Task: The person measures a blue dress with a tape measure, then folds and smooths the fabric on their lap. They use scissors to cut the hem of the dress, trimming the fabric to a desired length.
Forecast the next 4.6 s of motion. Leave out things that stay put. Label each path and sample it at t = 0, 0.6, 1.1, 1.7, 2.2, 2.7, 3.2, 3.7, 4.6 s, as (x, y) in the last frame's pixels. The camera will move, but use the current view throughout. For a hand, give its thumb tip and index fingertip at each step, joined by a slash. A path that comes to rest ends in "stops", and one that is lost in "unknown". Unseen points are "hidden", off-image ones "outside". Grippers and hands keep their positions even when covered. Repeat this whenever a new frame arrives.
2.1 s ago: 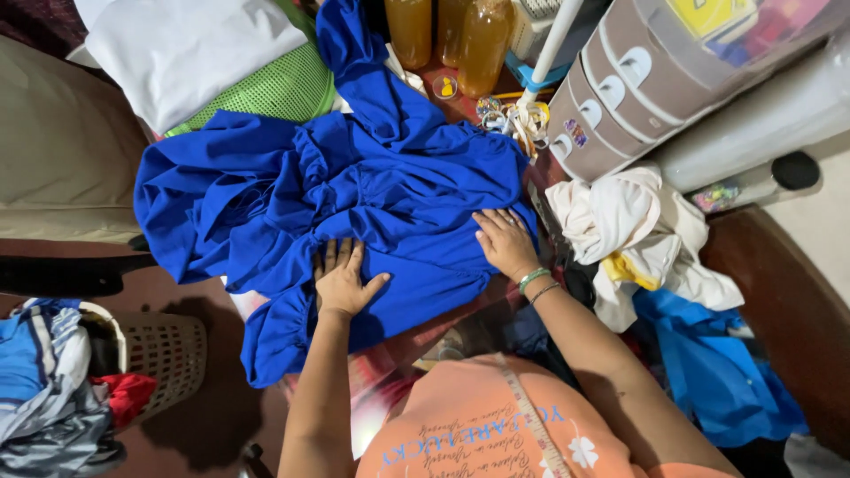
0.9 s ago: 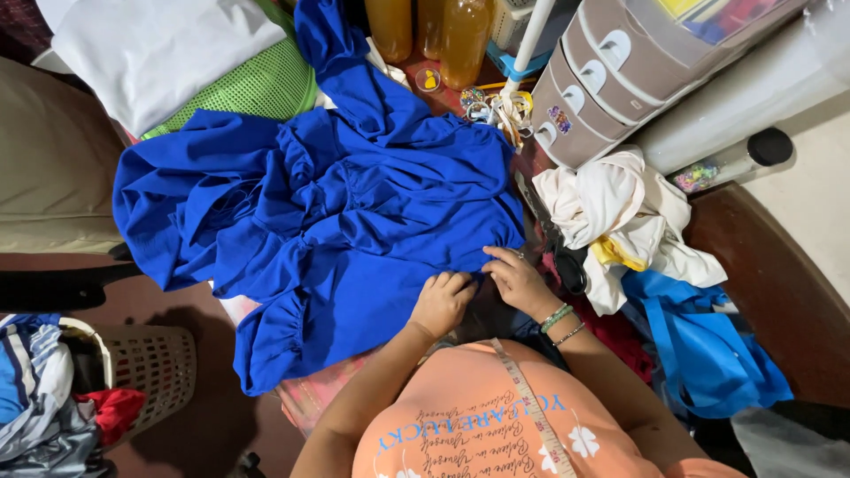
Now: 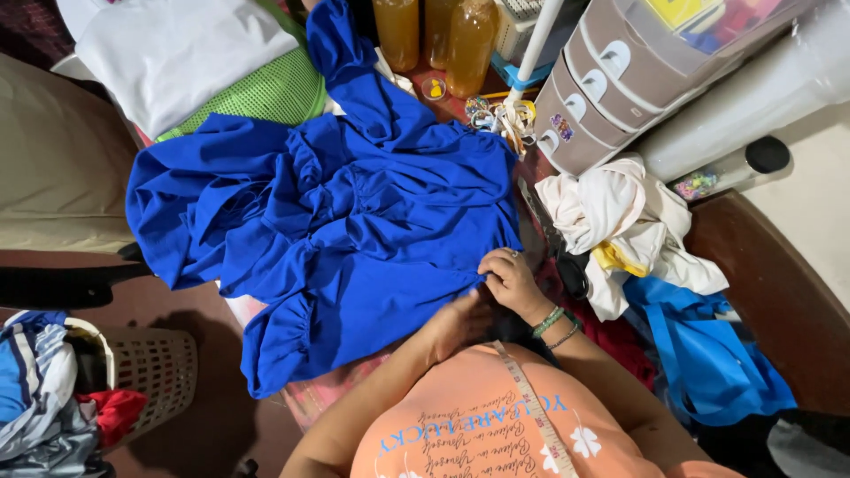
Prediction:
royal blue dress: (332, 215) (333, 214) (333, 215) (336, 215) (332, 215) (329, 215) (327, 211) (322, 216) (317, 228)
large pink-handled scissors: (550, 234) (550, 234) (550, 234) (550, 234) (554, 235) (561, 303) (548, 348) (532, 338) (506, 331)
left hand: (473, 283)/(487, 302) (470, 277)/(456, 282) (474, 290)/(460, 290) (477, 294)/(465, 296) (479, 296)/(466, 298) (480, 293)/(466, 297) (471, 296)/(471, 295) (469, 300)/(465, 301) (473, 294)/(462, 303)
right hand: (489, 271)/(479, 273) (496, 271)/(487, 283) (499, 260)/(500, 256) (524, 252)/(527, 241) (547, 279)/(564, 265) (561, 341)/(579, 346) (578, 386)/(584, 384) (555, 374)/(567, 370) (523, 366)/(536, 355)

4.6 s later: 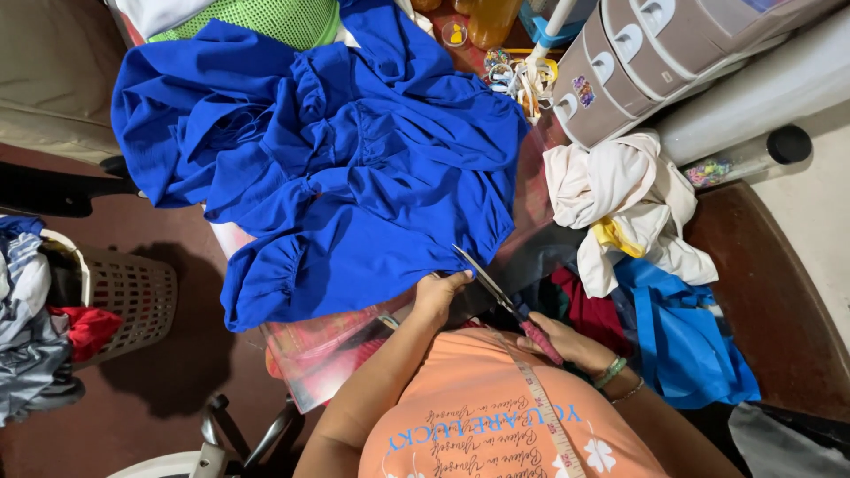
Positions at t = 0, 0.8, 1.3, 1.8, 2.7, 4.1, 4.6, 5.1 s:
large pink-handled scissors: (506, 304) (504, 305) (515, 304) (551, 311) (552, 303) (546, 307) (535, 306) (528, 306)
left hand: (476, 263)/(462, 271) (475, 266)/(465, 272) (474, 288)/(468, 297) (469, 273)/(469, 272) (464, 276)/(465, 273) (472, 274)/(471, 278) (473, 279)/(471, 285) (471, 281)/(467, 289)
right hand: (512, 343)/(525, 335) (515, 335)/(533, 340) (532, 339)/(531, 329) (573, 353)/(590, 348) (571, 345)/(594, 341) (573, 351)/(597, 340) (555, 352)/(581, 338) (546, 354)/(578, 337)

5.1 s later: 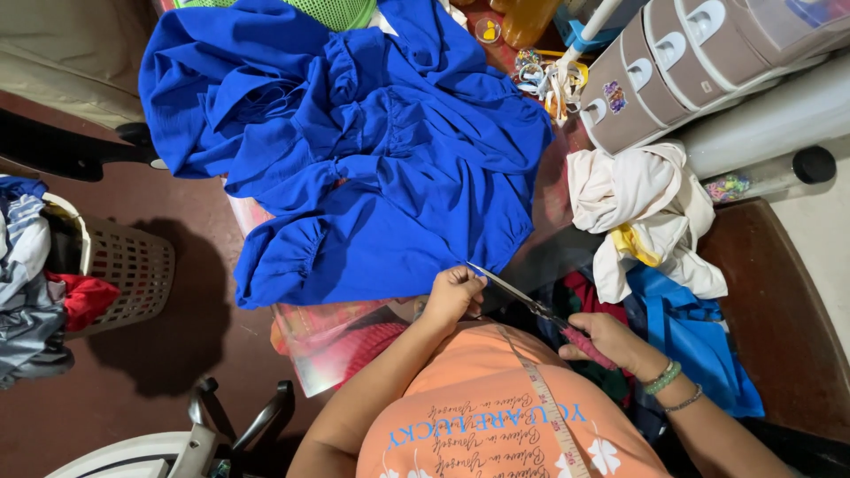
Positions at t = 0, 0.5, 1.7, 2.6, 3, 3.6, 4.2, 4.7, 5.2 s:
large pink-handled scissors: (538, 309) (539, 309) (531, 302) (515, 296) stops
left hand: (483, 279)/(478, 287) (472, 272)/(472, 279) (478, 276)/(476, 285) (482, 284)/(479, 294) (484, 284)/(482, 292) (469, 268)/(469, 277) (480, 274)/(472, 284) stops
right hand: (552, 359)/(585, 344) (557, 357)/(588, 345) (544, 350)/(575, 337) (530, 342)/(558, 331) (527, 348)/(555, 339) (529, 351)/(555, 344) (530, 341)/(557, 341) (532, 337)/(556, 341) (535, 343)/(563, 335)

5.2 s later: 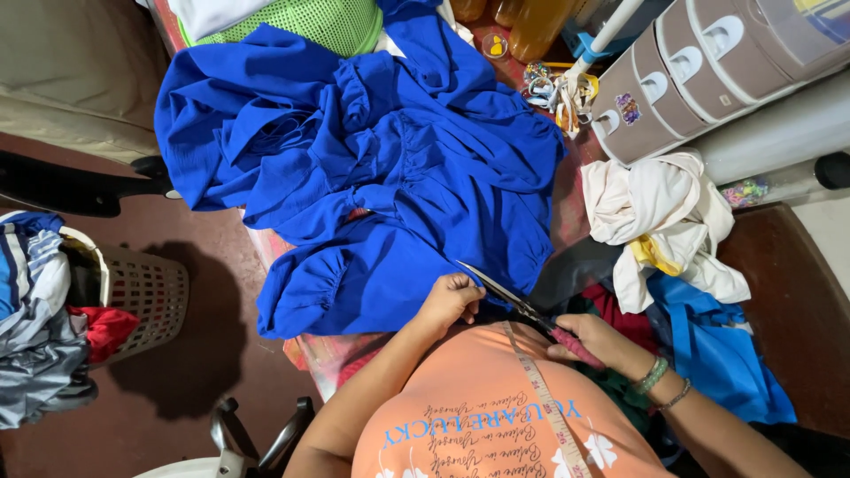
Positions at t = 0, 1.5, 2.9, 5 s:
royal blue dress: (372, 179) (375, 173) (369, 130) (349, 182)
large pink-handled scissors: (526, 309) (533, 302) (523, 151) (507, 177)
left hand: (485, 290)/(474, 299) (472, 297)/(468, 304) (372, 164)/(345, 125) outside/(569, 442)
right hand: (545, 352)/(573, 343) (562, 350)/(589, 326) (518, 182)/(538, 185) (515, 204)/(530, 204)

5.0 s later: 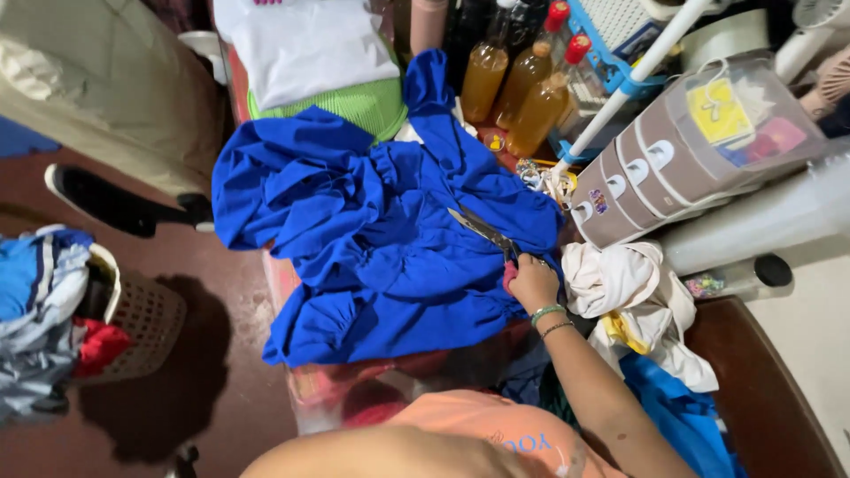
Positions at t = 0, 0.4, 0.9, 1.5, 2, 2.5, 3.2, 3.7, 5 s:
royal blue dress: (385, 228) (387, 227) (387, 207) (386, 215) (388, 211) (391, 218) (404, 190) (420, 182) (416, 204)
large pink-handled scissors: (503, 243) (504, 243) (511, 238) (514, 232) (517, 227) (519, 238) (524, 232) (525, 236) (531, 322)
left hand: outside/(555, 457) (379, 263)/(357, 253) (385, 194)/(370, 175) (402, 268)/(385, 239) (400, 225)/(369, 197) (298, 224)/(227, 225) (285, 61)/(247, 54) (397, 124)/(395, 117) (477, 306)/(471, 313)
right hand: (510, 267)/(523, 269) (511, 267)/(525, 269) (518, 261)/(532, 266) (522, 255)/(536, 259) (522, 251)/(537, 256) (530, 263)/(542, 263) (534, 257)/(545, 257) (533, 259)/(546, 261) (543, 359)/(559, 354)

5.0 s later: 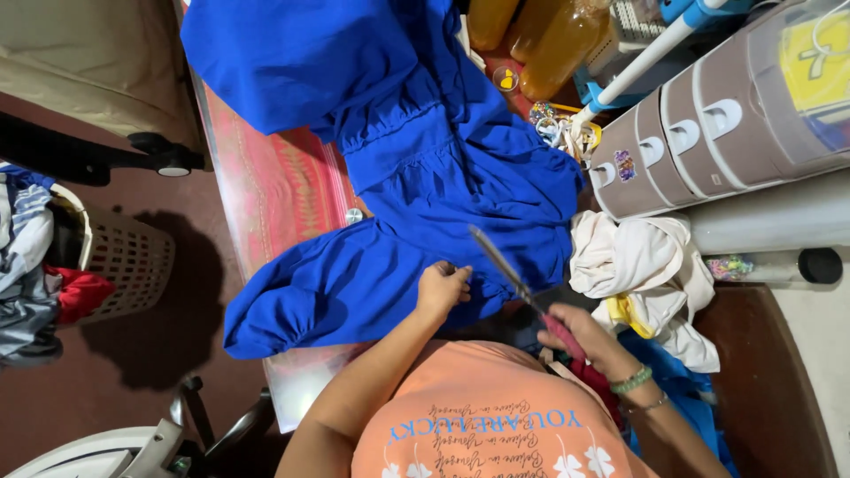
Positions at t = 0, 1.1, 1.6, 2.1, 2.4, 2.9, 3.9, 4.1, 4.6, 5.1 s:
large pink-handled scissors: (526, 293) (509, 317) (503, 315) stops
left hand: (468, 270)/(462, 275) (454, 298)/(452, 305) (459, 298)/(454, 303) (456, 299)/(450, 302) (438, 287)/(438, 290) stops
right hand: (533, 334)/(551, 330) (530, 364)/(550, 352) (519, 363)/(540, 353) (515, 367)/(537, 352) (512, 367)/(533, 352) (516, 364)/(534, 347) (516, 362)/(535, 350) (519, 363)/(540, 352) stops

